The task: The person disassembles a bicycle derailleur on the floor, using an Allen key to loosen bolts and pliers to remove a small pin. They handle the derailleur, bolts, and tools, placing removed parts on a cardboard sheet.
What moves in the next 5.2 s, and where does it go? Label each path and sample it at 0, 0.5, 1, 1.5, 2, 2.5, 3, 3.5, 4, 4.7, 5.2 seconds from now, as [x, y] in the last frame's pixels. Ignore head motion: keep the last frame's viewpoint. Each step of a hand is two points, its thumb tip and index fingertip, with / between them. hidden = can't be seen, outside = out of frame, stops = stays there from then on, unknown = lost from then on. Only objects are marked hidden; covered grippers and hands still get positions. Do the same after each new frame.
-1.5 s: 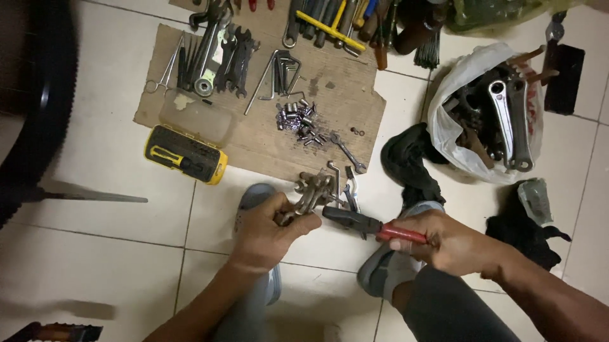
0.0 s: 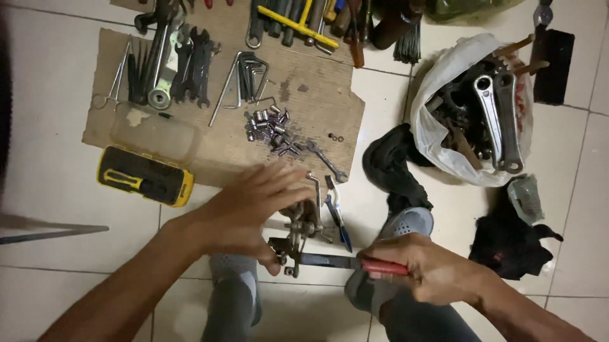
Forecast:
red-handled pliers: [356, 264] [377, 250] [386, 183] [378, 145] [400, 156] [419, 180] [407, 178] [395, 160] stops
locking pliers clamping a metal bicycle part: [297, 228] [312, 211] [302, 212] [306, 214] [301, 225] [306, 229] [306, 223] [306, 220] [314, 223] [326, 220] [325, 221]
dark cloth rag: [393, 167] [393, 167] [393, 167] [393, 167] [393, 167] [414, 166] [441, 197] stops
left hand: [279, 277]/[314, 194] [318, 252]/[324, 203] [341, 195]/[316, 182] [328, 172]/[303, 179] [311, 183]/[306, 182] [319, 188]/[309, 207] [289, 210]/[314, 186] [290, 223]/[306, 182] [316, 200]/[323, 186] [313, 171]/[343, 183] [327, 176]/[344, 180]
right hand: [398, 280]/[378, 282] [397, 268]/[385, 270] [393, 210]/[393, 224] [376, 170]/[396, 144] [392, 175]/[409, 162] [419, 195]/[434, 190] [399, 197]/[418, 193] [382, 188]/[404, 171] [373, 203]/[356, 191] [369, 191]/[361, 179] [363, 190]/[371, 161]

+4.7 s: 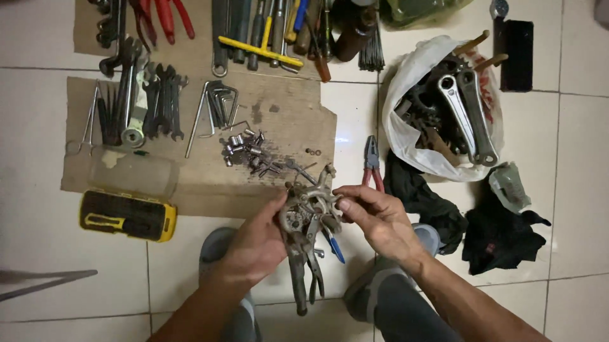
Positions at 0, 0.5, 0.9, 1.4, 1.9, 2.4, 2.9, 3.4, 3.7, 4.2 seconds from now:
locking pliers clamping a metal bicycle part: [302, 239] [299, 241] [299, 238] [300, 237] [300, 238] [283, 239] [278, 235] stops
curved metal bicycle part arm: [325, 190] [321, 193] [316, 193] [319, 200] [322, 202] [333, 195] [332, 170] [322, 166] [324, 166] [327, 171]
left hand: [282, 193]/[316, 200] [296, 197]/[316, 197] [299, 198]/[306, 201] [311, 196]/[315, 213] [305, 198]/[306, 197] [280, 217]/[289, 196] [266, 194]/[288, 196] [266, 192]/[289, 198] stops
right hand: [341, 205]/[332, 194] [333, 206]/[338, 176] [300, 251]/[324, 173] [305, 238]/[327, 174] [314, 237]/[332, 176] [330, 201]/[341, 167] [323, 189]/[346, 149] [315, 184]/[329, 139] [320, 191]/[337, 144] [334, 192]/[343, 150]

